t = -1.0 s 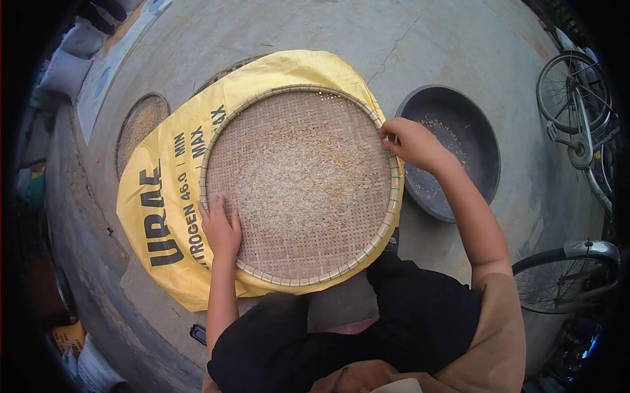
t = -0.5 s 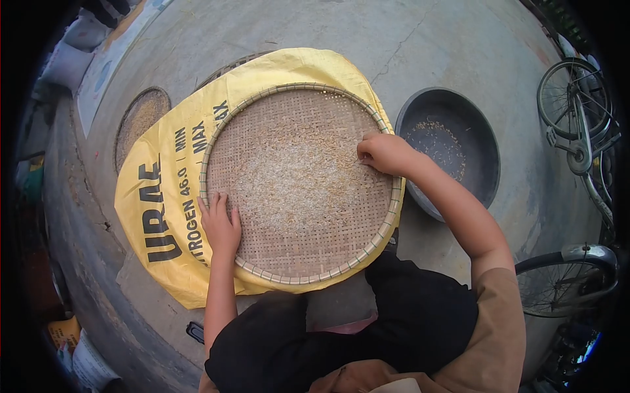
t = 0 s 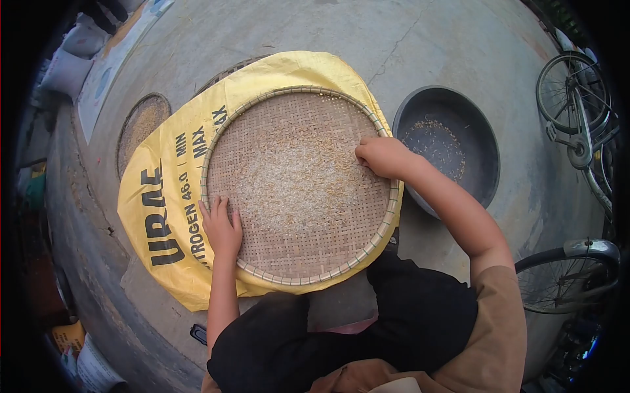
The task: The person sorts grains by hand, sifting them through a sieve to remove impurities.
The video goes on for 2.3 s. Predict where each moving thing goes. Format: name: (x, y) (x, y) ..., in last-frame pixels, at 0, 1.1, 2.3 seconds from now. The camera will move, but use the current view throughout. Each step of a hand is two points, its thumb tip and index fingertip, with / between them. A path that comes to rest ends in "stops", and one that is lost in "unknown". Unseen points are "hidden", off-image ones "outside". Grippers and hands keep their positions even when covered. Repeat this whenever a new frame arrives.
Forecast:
right hand: (369, 160)/(366, 161) (377, 171)/(375, 170) (371, 187)/(368, 182)

